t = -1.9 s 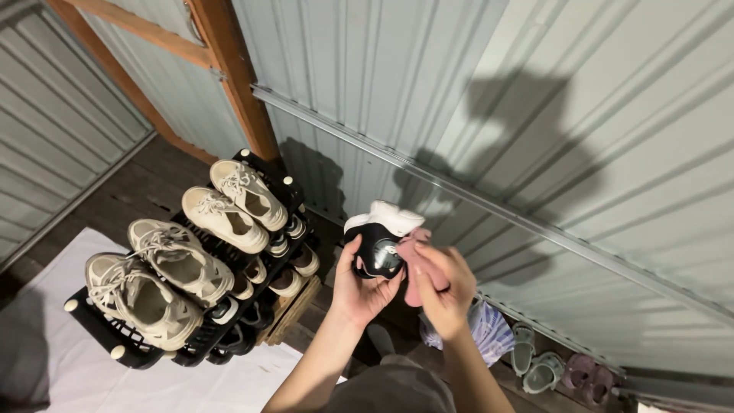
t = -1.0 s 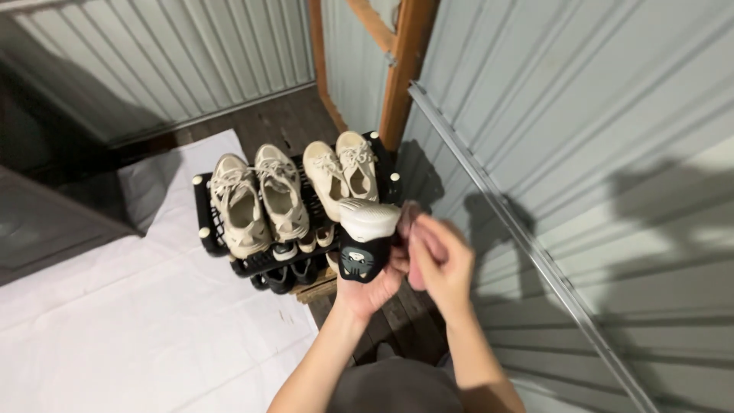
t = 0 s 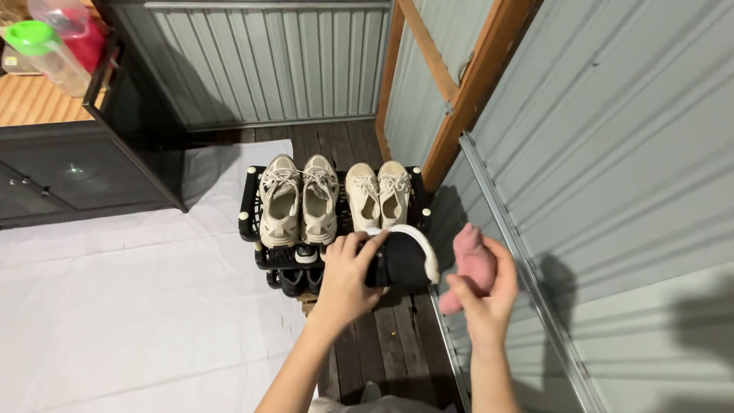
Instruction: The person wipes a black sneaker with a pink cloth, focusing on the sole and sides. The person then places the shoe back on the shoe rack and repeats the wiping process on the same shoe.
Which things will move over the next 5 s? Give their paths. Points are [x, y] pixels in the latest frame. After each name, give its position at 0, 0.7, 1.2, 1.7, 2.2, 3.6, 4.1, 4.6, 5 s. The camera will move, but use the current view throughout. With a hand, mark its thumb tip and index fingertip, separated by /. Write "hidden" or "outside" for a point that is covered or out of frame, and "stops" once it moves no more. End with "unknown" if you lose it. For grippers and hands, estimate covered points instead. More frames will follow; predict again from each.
black sneaker with white sole: [390, 258] [450, 253] [422, 250] [420, 258] [420, 263] [414, 270] [407, 263] [419, 259] [392, 275]
pink cloth: [470, 267] [508, 284] [524, 276] [487, 249] [473, 249] [463, 257] [464, 265] [417, 280] [430, 290]
left hand: [384, 292]/[385, 230] [427, 276]/[393, 200] [400, 287]/[382, 233] [409, 275]/[397, 245] [394, 263]/[405, 252] [384, 317]/[380, 267] [399, 300]/[363, 263] [395, 291]/[387, 265] [395, 304]/[370, 266]
right hand: [449, 274]/[481, 240] [520, 268]/[530, 240] [523, 268]/[539, 253] [476, 244]/[479, 230] [464, 251]/[463, 233] [456, 265]/[459, 245] [459, 269]/[466, 252] [412, 291]/[408, 267] [427, 306]/[428, 284]

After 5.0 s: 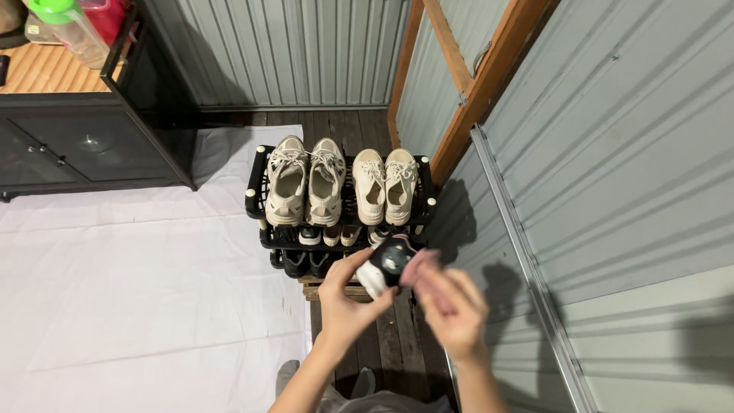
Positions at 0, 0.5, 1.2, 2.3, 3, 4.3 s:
black sneaker with white sole: [392, 262] [391, 246] [387, 237] [407, 262] [405, 257] [348, 224]
pink cloth: [427, 276] [427, 277] [414, 274] [455, 199] [466, 225] [480, 264]
left hand: [393, 289]/[372, 251] [399, 299]/[380, 276] [378, 297]/[380, 298] [374, 312]/[375, 317] [366, 307]/[362, 310] [337, 258]/[293, 257]
right hand: [423, 292]/[425, 271] [423, 289]/[428, 272] [414, 285]/[412, 263] [449, 208]/[451, 188] [456, 222]/[459, 207] [464, 261]/[456, 242]

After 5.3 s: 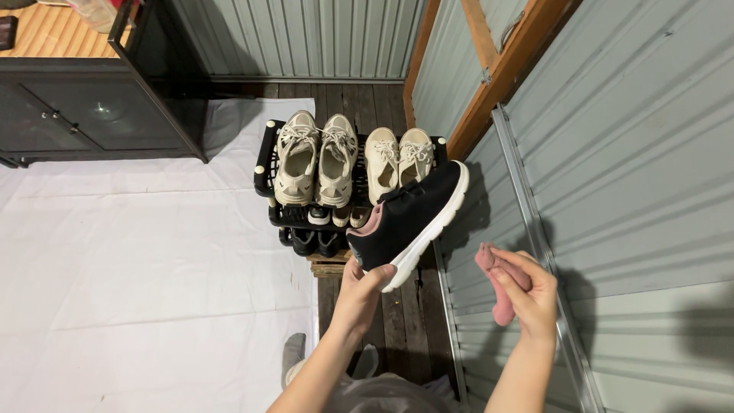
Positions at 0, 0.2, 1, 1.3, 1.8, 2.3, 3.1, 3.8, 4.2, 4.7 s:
black sneaker with white sole: [408, 223] [412, 227] [409, 237] [404, 238] [405, 240] [396, 248] [332, 244] [268, 242] [252, 242] [297, 214]
pink cloth: [501, 281] [504, 279] [410, 263] [426, 262] [406, 276] [416, 258] [384, 243] [305, 227] [306, 200] [382, 235]
left hand: [395, 267]/[387, 247] [395, 268]/[389, 252] [396, 279]/[390, 260] [397, 279]/[386, 263] [394, 280]/[386, 265] [399, 280]/[376, 236] [349, 289]/[336, 260] [256, 295]/[263, 287] [233, 286]/[250, 283] [254, 224]/[249, 220]
right hand: [486, 270]/[490, 252] [486, 269]/[492, 250] [413, 279]/[408, 262] [429, 275]/[424, 258] [409, 289]/[405, 273] [419, 269]/[418, 256] [382, 249]/[377, 233] [295, 226]/[287, 204] [291, 194]/[287, 180] [390, 210]/[398, 200]

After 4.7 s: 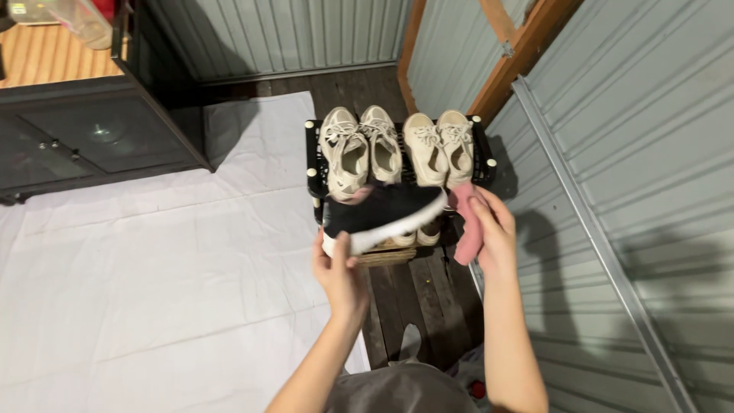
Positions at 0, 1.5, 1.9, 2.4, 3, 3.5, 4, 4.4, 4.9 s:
black sneaker with white sole: [382, 216] [452, 232] [472, 252] [493, 262] [501, 251] [502, 225] [496, 214] [466, 210] [394, 239]
pink cloth: [466, 223] [552, 239] [590, 257] [584, 284] [553, 258] [568, 258] [548, 250] [550, 264] [478, 278]
left hand: [344, 233]/[331, 229] [422, 288]/[423, 241] [440, 305]/[440, 256] [451, 332]/[461, 275] [476, 289]/[481, 264] [487, 299]/[471, 229] [489, 288]/[469, 221] [455, 264]/[434, 216] [389, 257]/[387, 252]
right hand: [472, 198]/[474, 187] [546, 242]/[556, 226] [582, 249]/[601, 238] [576, 282]/[593, 272] [541, 262]/[554, 250] [559, 264]/[563, 250] [546, 258]/[540, 248] [536, 261]/[537, 249] [469, 264]/[470, 250]

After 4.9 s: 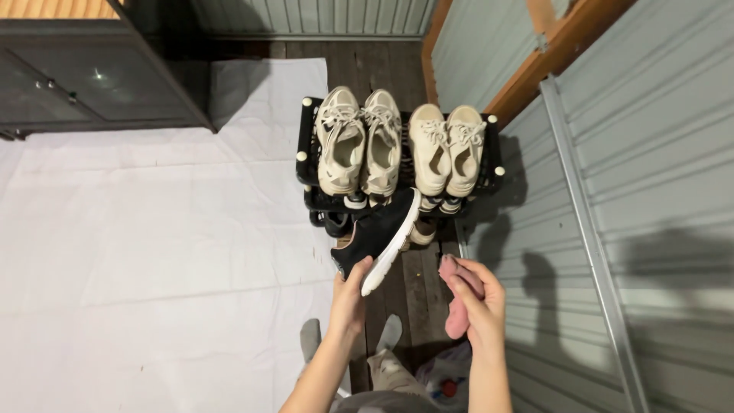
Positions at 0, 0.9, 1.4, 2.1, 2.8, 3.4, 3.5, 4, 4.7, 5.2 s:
black sneaker with white sole: [378, 239] [373, 256] [380, 251] [387, 240] [400, 255] [411, 255] [413, 256] [434, 255] [437, 270] [418, 267]
pink cloth: [460, 295] [401, 276] [449, 273] [474, 277] [426, 305] [439, 301] [442, 301] [459, 301] [450, 343] [517, 295]
left hand: [370, 258]/[369, 251] [373, 287]/[361, 240] [384, 282]/[376, 250] [393, 281]/[370, 259] [411, 292]/[381, 267] [417, 289]/[402, 271] [417, 286]/[399, 263] [434, 296]/[409, 266] [442, 319]/[411, 278] [418, 309]/[387, 305]
right hand: [453, 279]/[457, 263] [401, 286]/[400, 270] [437, 262]/[444, 255] [460, 267]/[465, 261] [419, 303]/[405, 298] [430, 305]/[423, 294] [433, 306]/[425, 295] [449, 303]/[439, 292] [451, 341]/[463, 334] [509, 287]/[524, 275]

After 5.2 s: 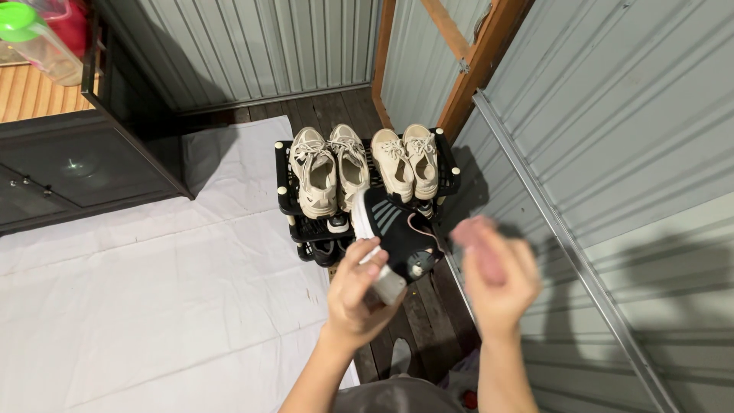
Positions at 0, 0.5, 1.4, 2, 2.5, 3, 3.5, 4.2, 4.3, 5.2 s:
black sneaker with white sole: [395, 239] [406, 245] [410, 245] [379, 211] [312, 234] [288, 291] [298, 271] [305, 241] [308, 238] [311, 232]
pink cloth: [481, 247] [467, 284] [484, 281] [486, 276] [450, 282] [402, 283] [366, 295] [346, 240] stops
left hand: [404, 280]/[373, 268] [410, 273]/[384, 245] [365, 254]/[385, 257] [351, 230]/[381, 231] [325, 265]/[289, 258] [297, 320]/[275, 311] [306, 296]/[296, 287] [314, 258]/[305, 250] [316, 252]/[308, 244] [317, 238]/[309, 221]
right hand: [474, 243]/[482, 228] [475, 271]/[462, 226] [504, 262]/[494, 218] [511, 254]/[491, 228] [466, 256]/[450, 239] [410, 261]/[408, 270] [364, 275]/[363, 273] [332, 241]/[341, 237] [337, 242]/[345, 241] [339, 246]/[348, 237]

